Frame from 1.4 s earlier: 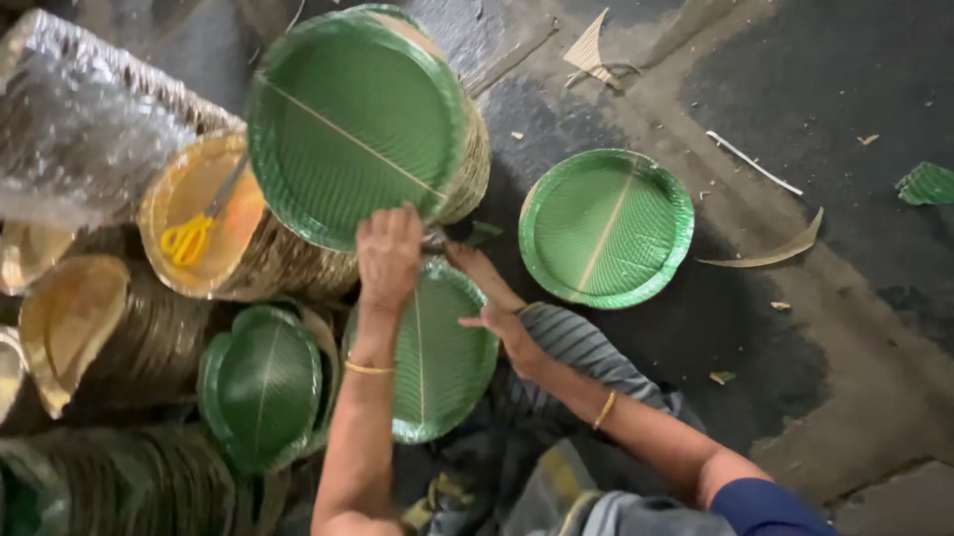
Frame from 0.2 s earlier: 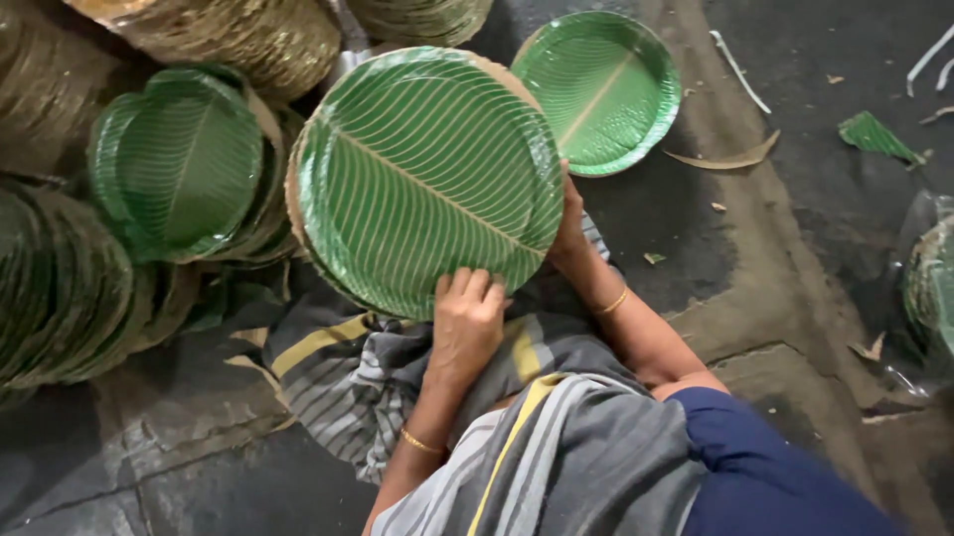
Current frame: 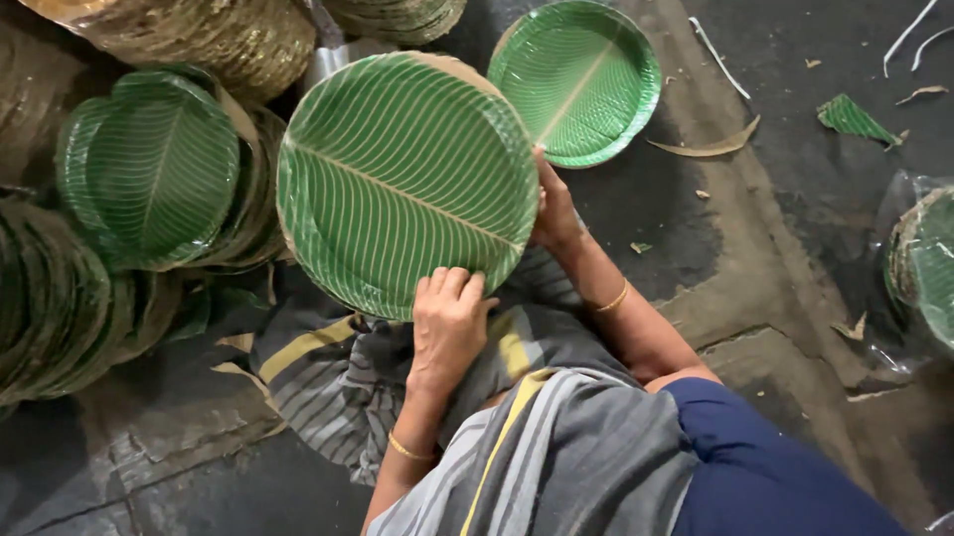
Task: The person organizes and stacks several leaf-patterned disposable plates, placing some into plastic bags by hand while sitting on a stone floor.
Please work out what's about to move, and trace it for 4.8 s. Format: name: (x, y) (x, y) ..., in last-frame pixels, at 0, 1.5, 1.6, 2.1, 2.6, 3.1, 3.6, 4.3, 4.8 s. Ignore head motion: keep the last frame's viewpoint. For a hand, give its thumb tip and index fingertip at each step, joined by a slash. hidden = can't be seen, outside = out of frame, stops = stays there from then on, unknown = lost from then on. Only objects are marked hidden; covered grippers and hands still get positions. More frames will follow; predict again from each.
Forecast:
stack of green leaf-patterned plates: (408, 185) (371, 233) (372, 234) (363, 243) (367, 235) (366, 238) (369, 239) (344, 246) (358, 240)
left hand: (496, 305)/(483, 279) (395, 287)/(384, 280) (397, 287)/(386, 278) (355, 312)/(338, 271) (392, 290)/(383, 279) (387, 295)/(382, 289) (402, 299)/(388, 289) (360, 300)/(338, 277) (403, 288)/(390, 284)
right hand: (543, 150)/(499, 154) (407, 289)/(400, 219) (408, 288)/(399, 219) (411, 288)/(398, 221) (411, 288)/(397, 220) (411, 294)/(400, 223) (412, 286)/(403, 219) (418, 274)/(405, 224) (412, 285)/(398, 237)

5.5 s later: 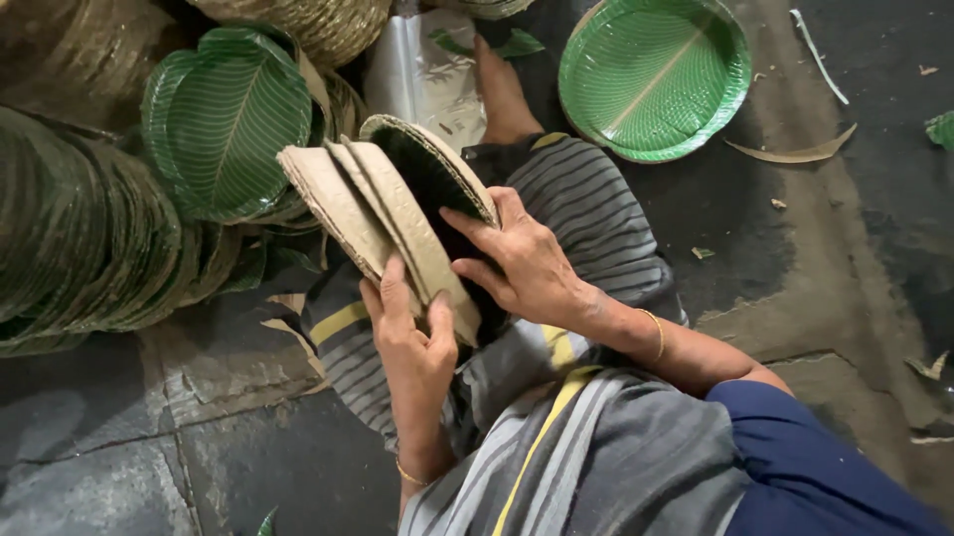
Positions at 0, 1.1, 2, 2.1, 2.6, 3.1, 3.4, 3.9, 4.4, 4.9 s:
stack of green leaf-patterned plates: (395, 220) (558, 185) (607, 209) (601, 209) (619, 205) (614, 200) (612, 203) (616, 213) (623, 230) (623, 230)
clear plastic bag: hidden hidden hidden hidden (437, 113) (437, 113) (434, 110) (434, 105) (623, 200) (585, 218)
left hand: (441, 295)/(403, 251) (554, 294)/(573, 256) (531, 227)/(522, 206) (529, 234)/(522, 209) (471, 172)/(478, 181) (464, 155)/(463, 150) (423, 138)/(428, 140) (413, 139)/(414, 149) (568, 237)/(564, 223) (435, 238)/(440, 246)
right hand: (458, 266)/(448, 208) (608, 128)/(613, 79) (701, 229)/(696, 179) (692, 220)/(754, 142) (550, 222)/(582, 151) (542, 216)/(573, 147) (540, 216)/(573, 148) (543, 225)/(574, 156) (673, 226)/(671, 203) (677, 223)/(677, 191)

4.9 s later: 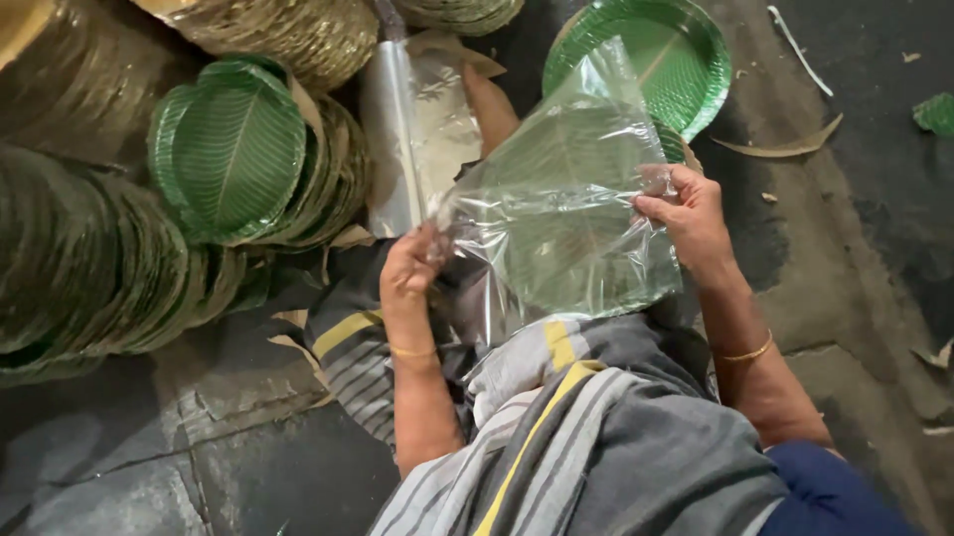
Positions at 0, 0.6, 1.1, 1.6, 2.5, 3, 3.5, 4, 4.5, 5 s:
clear plastic bag: (559, 201) (528, 214) (577, 181) (577, 198) (576, 201) (551, 203) (520, 207) (507, 210) (304, 230) (400, 246)
pile of clear plastic bags: (420, 134) (420, 134) (428, 108) (415, 108) (441, 111) (432, 119) stops
left hand: (425, 228)/(429, 236) (385, 227)/(377, 220) (433, 177)/(402, 181) (391, 158)/(377, 146) (464, 192)/(467, 174) (486, 176)/(490, 182) (428, 208)/(442, 208) (444, 205)/(457, 195) (168, 242)/(125, 246) (526, 254)/(515, 224)
right hand: (637, 198)/(637, 169) (613, 208)/(598, 183) (620, 220)/(613, 180) (615, 227)/(613, 184) (612, 227)/(617, 200) (599, 222)/(595, 184) (582, 214)/(570, 187) (561, 228)/(552, 203) (500, 208)/(509, 137) (531, 195)/(520, 196)

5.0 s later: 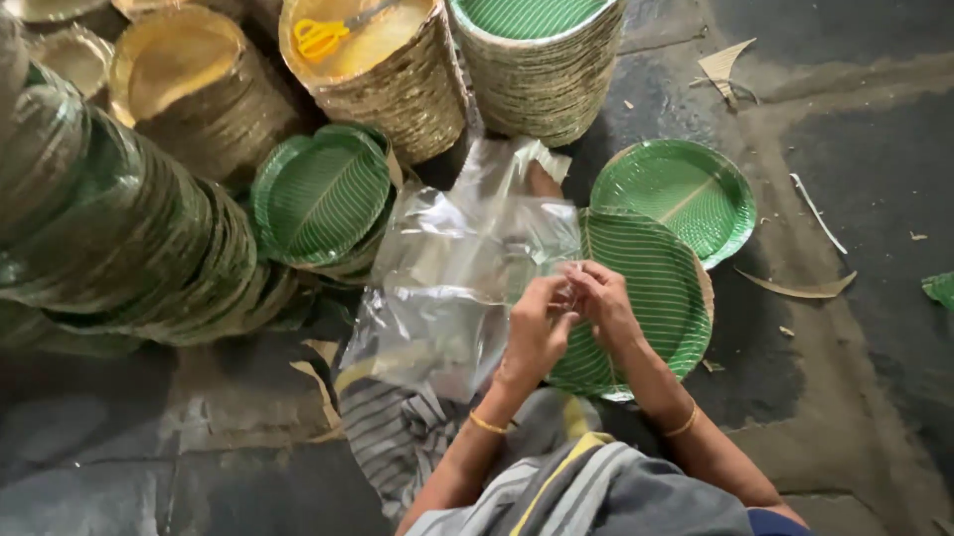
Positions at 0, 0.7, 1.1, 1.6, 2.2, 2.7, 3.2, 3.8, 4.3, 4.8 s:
clear plastic bag: (455, 290) (505, 285) (515, 284) (532, 294) (573, 306) (566, 296) (559, 306) (565, 316) (562, 297) (566, 292)
clear plastic bag: hidden hidden hidden (475, 289) (417, 221) stops
left hand: (573, 313)/(569, 283) (559, 326)/(552, 300) (563, 320)/(547, 293) (459, 277)/(453, 273) (516, 263)/(514, 232) (614, 372)/(613, 322) (615, 395)/(627, 387) (635, 429)/(641, 417) (598, 337)/(587, 339) (533, 239)/(527, 228)
right hand: (575, 271)/(563, 271) (564, 299)/(563, 295) (561, 298)/(561, 299) (612, 299)/(618, 312) (656, 297)/(653, 304) (637, 317)/(634, 323) (628, 315)/(626, 325) (620, 321)/(628, 337) (609, 313)/(604, 337) (644, 323)/(690, 248)

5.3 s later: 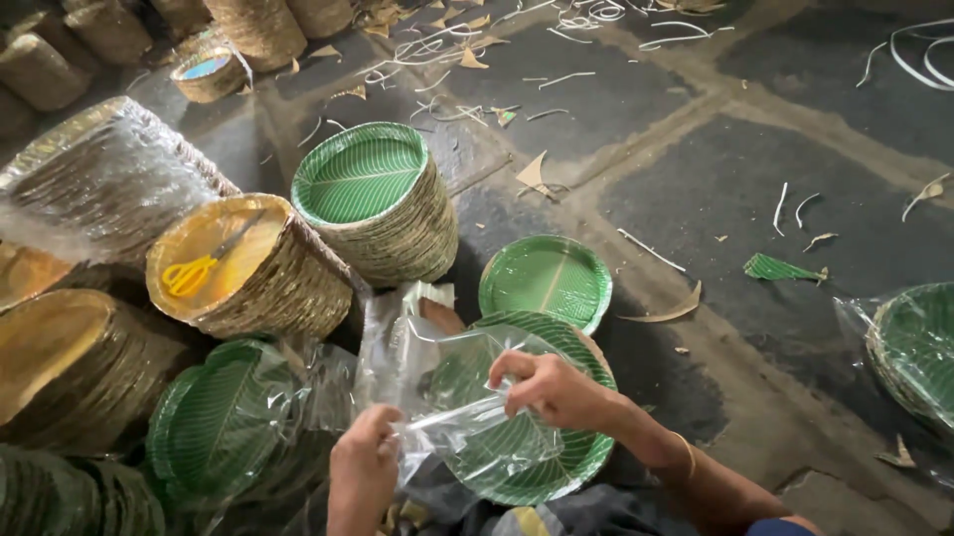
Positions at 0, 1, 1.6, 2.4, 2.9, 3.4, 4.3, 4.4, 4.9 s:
stack of green leaf-patterned plates: (522, 406) (522, 406) (522, 406) (540, 407) (556, 365) (543, 371) outside outside hidden
clear plastic bag: (470, 395) (454, 325) (486, 383) (520, 384) (568, 360) (550, 381) (942, 368) (942, 368) hidden
left hand: (383, 434)/(389, 416) (397, 365)/(390, 347) (406, 425)/(408, 423) (471, 478)/(455, 480) (434, 416)/(427, 429) (443, 510)/(442, 513) (490, 421)/(483, 426) (503, 393)/(496, 393) (498, 391)/(485, 386)
right hand: (523, 399)/(505, 409) (544, 306)/(537, 294) (581, 342)/(564, 336) (619, 347)/(611, 337) (654, 358)/(652, 354) (587, 421)/(573, 413) (826, 434)/(806, 444) (727, 417)/(725, 417) (560, 466)/(556, 467)

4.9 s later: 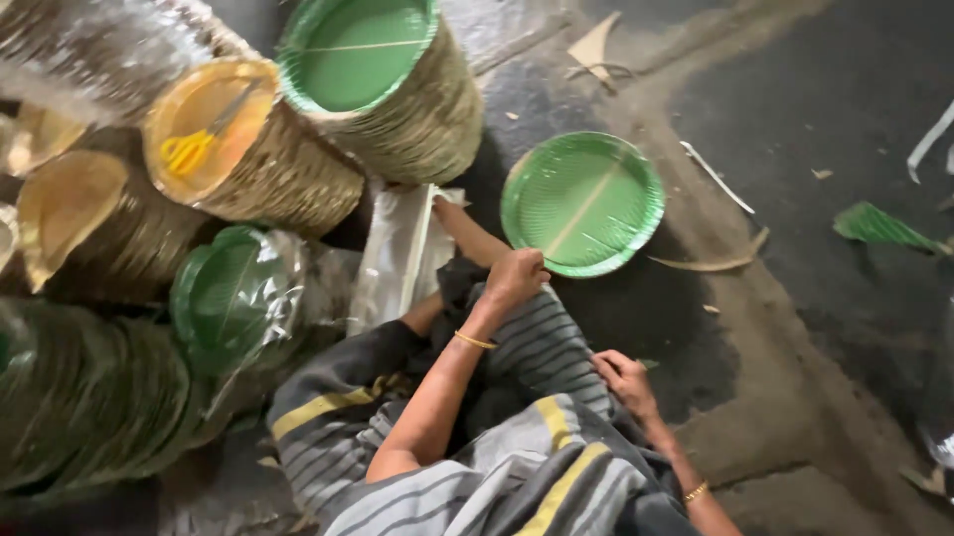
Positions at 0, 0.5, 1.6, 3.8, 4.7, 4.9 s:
green leaf-patterned plates: hidden hidden (392, 47) (392, 47) (538, 288) (521, 283)
green leaf-patterned plate: hidden hidden hidden hidden (510, 273) (486, 277)
small bunch of green leaf-patterned plates: (234, 302) (234, 302) (234, 302) (234, 302) (225, 240) (248, 248)
left hand: (548, 277)/(535, 270) (456, 278)/(451, 278) (415, 149)/(405, 132) (348, 297)/(350, 277) (201, 277)/(197, 271) (277, 255)/(272, 247)
right hand: (596, 359)/(591, 359) (536, 314)/(549, 264) (482, 349)/(480, 318) unknown

